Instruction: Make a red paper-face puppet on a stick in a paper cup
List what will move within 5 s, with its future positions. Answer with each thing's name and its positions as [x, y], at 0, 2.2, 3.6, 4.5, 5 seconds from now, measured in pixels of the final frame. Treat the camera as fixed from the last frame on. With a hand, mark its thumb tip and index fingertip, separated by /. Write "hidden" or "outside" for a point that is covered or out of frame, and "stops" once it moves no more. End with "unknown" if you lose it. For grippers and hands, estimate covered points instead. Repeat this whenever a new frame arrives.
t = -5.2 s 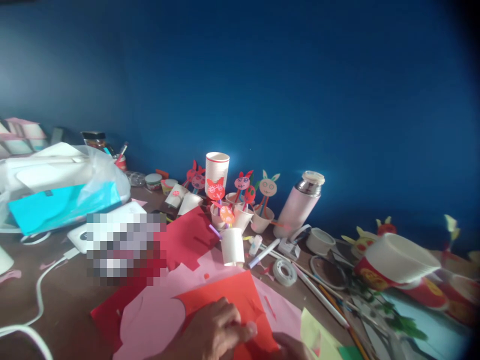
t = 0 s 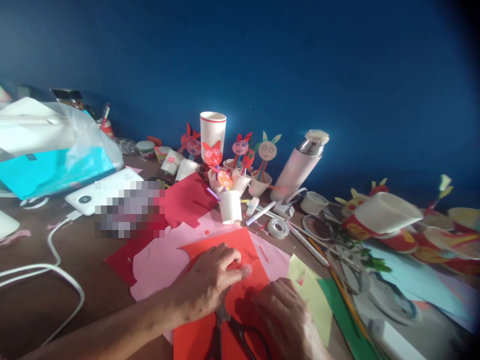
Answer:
white marker with purple end: [260, 214] [266, 235] [278, 262] [289, 227] [261, 220]
right hand: [263, 305]/[254, 305] [281, 239]/[269, 235] [284, 269]/[273, 259] [291, 222]/[278, 219] [253, 233]/[254, 248]

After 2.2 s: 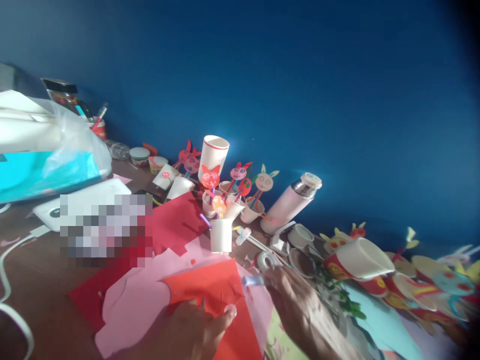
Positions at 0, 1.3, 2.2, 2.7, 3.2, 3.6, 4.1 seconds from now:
white marker with purple end: [259, 281] [270, 317] [283, 275] [254, 261] [232, 271] [229, 274] [235, 271]
right hand: [273, 285]/[261, 278] [275, 325]/[264, 309] [284, 268]/[271, 260] [245, 274]/[244, 290] [230, 284]/[234, 295] [227, 287]/[232, 298] [232, 282]/[237, 291]

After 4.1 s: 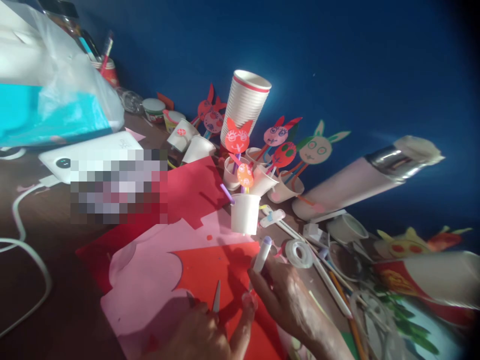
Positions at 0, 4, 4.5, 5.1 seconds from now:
white marker with purple end: [260, 260] hidden [328, 354] [293, 325]
left hand: [222, 339]/[250, 302] [280, 174]/[291, 168] [245, 338]/[251, 308] [248, 310]/[257, 296]

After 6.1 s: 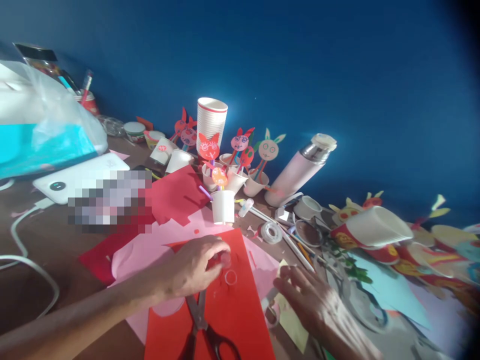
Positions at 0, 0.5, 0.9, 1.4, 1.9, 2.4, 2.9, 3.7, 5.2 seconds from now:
white marker with purple end: [270, 298] [343, 321] [278, 310] [243, 299] [239, 291] [234, 285] [229, 290] [231, 290] [182, 269]
small clear plastic cap: [224, 258] [218, 254] [207, 244] [192, 225] [182, 237] [175, 232] [178, 244] [176, 245] hidden
small spiky red paper cutout: [230, 277] [230, 277] [230, 277] [230, 277] [233, 268] [244, 252] stops
left hand: [219, 261]/[227, 260] [214, 257]/[215, 260] [206, 248]/[205, 249] [194, 229]/[191, 226] [184, 241]/[182, 241] [173, 237]/[175, 231] [175, 244]/[181, 244] [173, 243]/[179, 246] [148, 262]/[182, 244]
right hand: [286, 287]/[277, 285] [315, 300]/[310, 290] [278, 291]/[266, 289] [254, 293]/[246, 298] [240, 284]/[241, 277] [244, 276]/[237, 273] [230, 284]/[229, 270] [235, 279]/[226, 273] [185, 267]/[184, 250]

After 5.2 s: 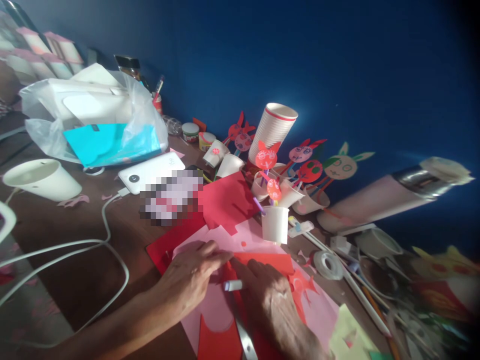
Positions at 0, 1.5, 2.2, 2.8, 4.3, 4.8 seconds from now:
white marker with purple end: [235, 285] [266, 249] [261, 252] [262, 257] [253, 279] [277, 239]
left hand: [203, 267]/[235, 256] [200, 274]/[232, 257] [198, 272]/[232, 256] [201, 268]/[232, 255] [202, 271]/[230, 257] [203, 301]/[229, 259]
right hand: [238, 283]/[237, 264] [258, 244]/[259, 251] [253, 250]/[254, 254] [254, 254]/[256, 261] [242, 279]/[241, 273] [272, 237]/[267, 245]

